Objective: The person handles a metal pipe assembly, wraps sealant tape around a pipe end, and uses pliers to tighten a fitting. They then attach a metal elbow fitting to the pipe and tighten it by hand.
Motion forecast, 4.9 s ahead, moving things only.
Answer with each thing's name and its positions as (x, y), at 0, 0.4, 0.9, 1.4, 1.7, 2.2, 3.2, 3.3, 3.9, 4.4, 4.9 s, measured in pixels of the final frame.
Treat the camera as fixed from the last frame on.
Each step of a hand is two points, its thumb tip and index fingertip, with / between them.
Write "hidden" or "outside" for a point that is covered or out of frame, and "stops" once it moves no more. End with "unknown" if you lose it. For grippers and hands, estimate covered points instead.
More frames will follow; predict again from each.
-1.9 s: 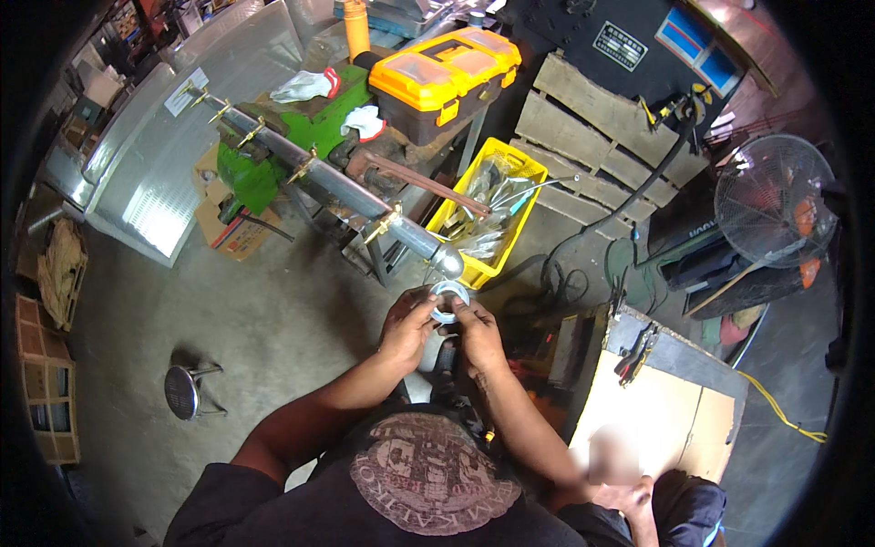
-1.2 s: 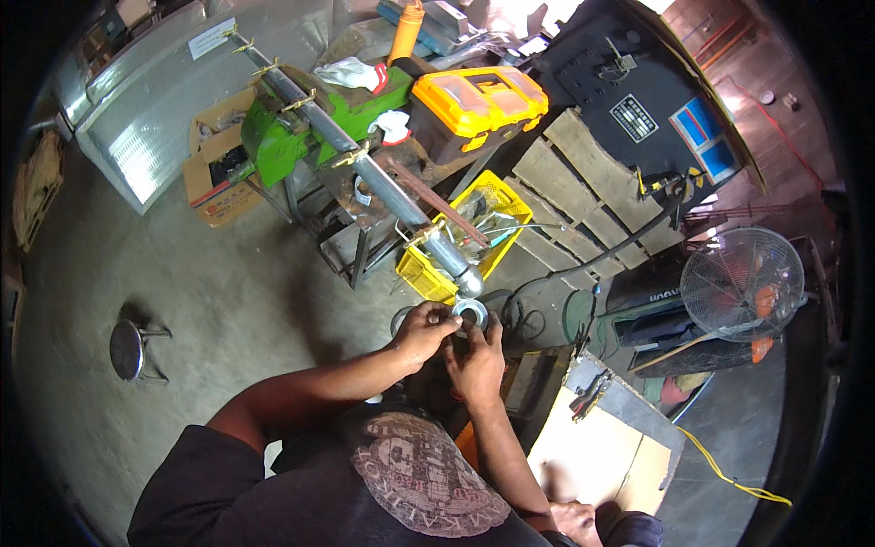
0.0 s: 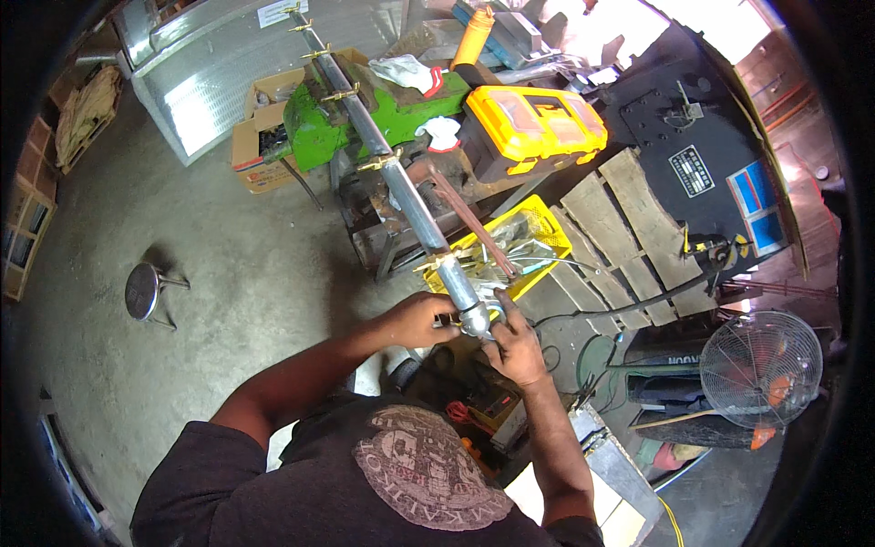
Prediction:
roll of white sealant tape: (488, 325) (477, 296) (451, 310) (422, 325) (437, 327) (444, 330) (484, 346) (484, 347) (482, 333) (480, 310) (456, 316)
left hand: (456, 332)/(460, 320) (479, 287)/(476, 270) (418, 295)/(423, 282) (417, 297)/(427, 295) (432, 308)/(437, 301) (450, 320)/(463, 313) (479, 344)/(476, 320) (478, 344)/(474, 319) (468, 338)/(474, 320) (457, 306)/(463, 293) (441, 288)/(445, 285)
right hand: (485, 342)/(493, 332) (483, 322)/(485, 316) (465, 308)/(462, 284) (433, 334)/(422, 326) (442, 331)/(429, 329) (458, 332)/(441, 334) (471, 354)/(486, 343) (473, 352)/(486, 341) (476, 343)/(488, 330) (477, 333)/(485, 320) (473, 318)/(462, 304)

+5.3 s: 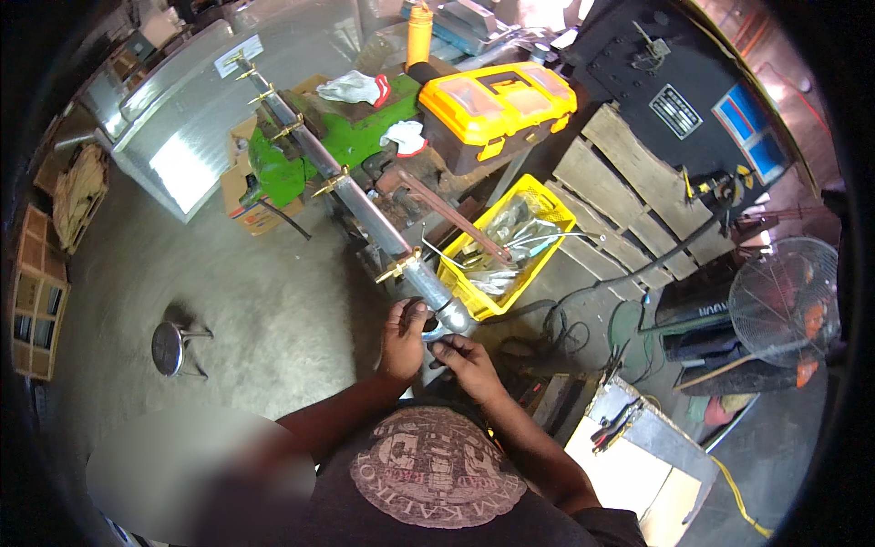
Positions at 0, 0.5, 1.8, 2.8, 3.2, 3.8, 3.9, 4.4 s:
roll of white sealant tape: (432, 325) (443, 330) (475, 337) (472, 327) (463, 312) hidden hidden hidden
left hand: (421, 307)/(425, 303) (445, 315)/(453, 305) (458, 338)/(464, 334) (451, 334)/(453, 316) (443, 329)/(446, 294) (459, 286)/(467, 279) (463, 291)/(470, 285) (471, 296)/(480, 297)
right hand: (438, 344)/(433, 346) (455, 325)/(444, 337) (459, 347)/(472, 341) (462, 345)/(471, 333) (464, 338)/(464, 316) (469, 318)/(465, 301) (476, 318)/(473, 303) (480, 324)/(474, 310)

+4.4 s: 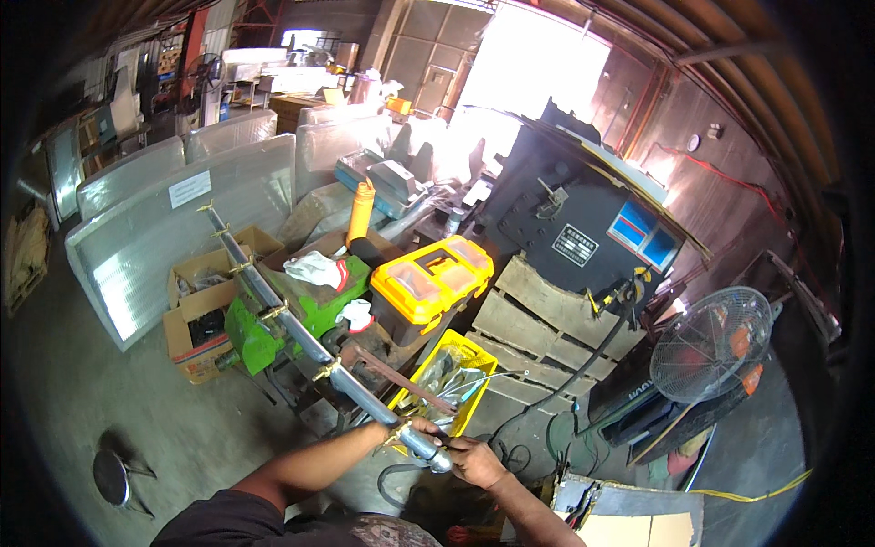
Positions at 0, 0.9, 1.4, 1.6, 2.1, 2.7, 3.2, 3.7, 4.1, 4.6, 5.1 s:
roll of white sealant tape: hidden (424, 480) (429, 486) (438, 484) (441, 476) (524, 532) (578, 489) (580, 496) stops
small threaded metal fitting: hidden hidden hidden hidden (575, 511) (575, 511) hidden hidden hidden (560, 508) (452, 488)
left hand: (437, 446)/(444, 447) (413, 464)/(416, 456) (420, 475)/(425, 465) (421, 477)/(425, 468) (414, 458)/(419, 453) (411, 466)/(412, 456) (398, 472)/(396, 453) (309, 537)/(308, 536) (330, 496)/(325, 489) (269, 457)/(268, 452) (423, 427)/(434, 407)
right hand: (451, 466)/(444, 456) (427, 480)/(415, 482) (422, 499)/(438, 490) (411, 500)/(430, 488) (417, 478)/(428, 478) (495, 532)/(501, 537) (566, 492)/(568, 492) (566, 513)/(569, 504) (563, 518)/(562, 515) (551, 515)/(557, 508) (437, 495)/(449, 486)

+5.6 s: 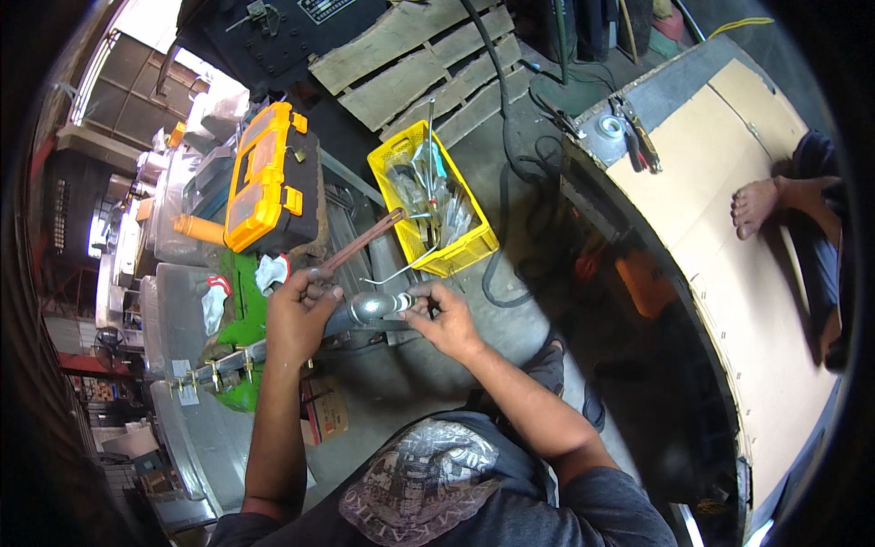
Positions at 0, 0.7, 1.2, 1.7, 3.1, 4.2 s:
small threaded metal fitting: (406, 301) (401, 303) (401, 302) (403, 304) (413, 297) (427, 288)
left hand: (336, 293)/(331, 276) (334, 289)/(330, 275) (335, 287)/(331, 276) (337, 288)/(333, 273) (346, 281)/(340, 271) (339, 368)/(309, 305)
right hand: (407, 315)/(412, 295) (403, 309)/(393, 292) (406, 277)/(396, 293) (415, 292)/(399, 292) (422, 281)/(406, 282) (430, 273)/(412, 284)

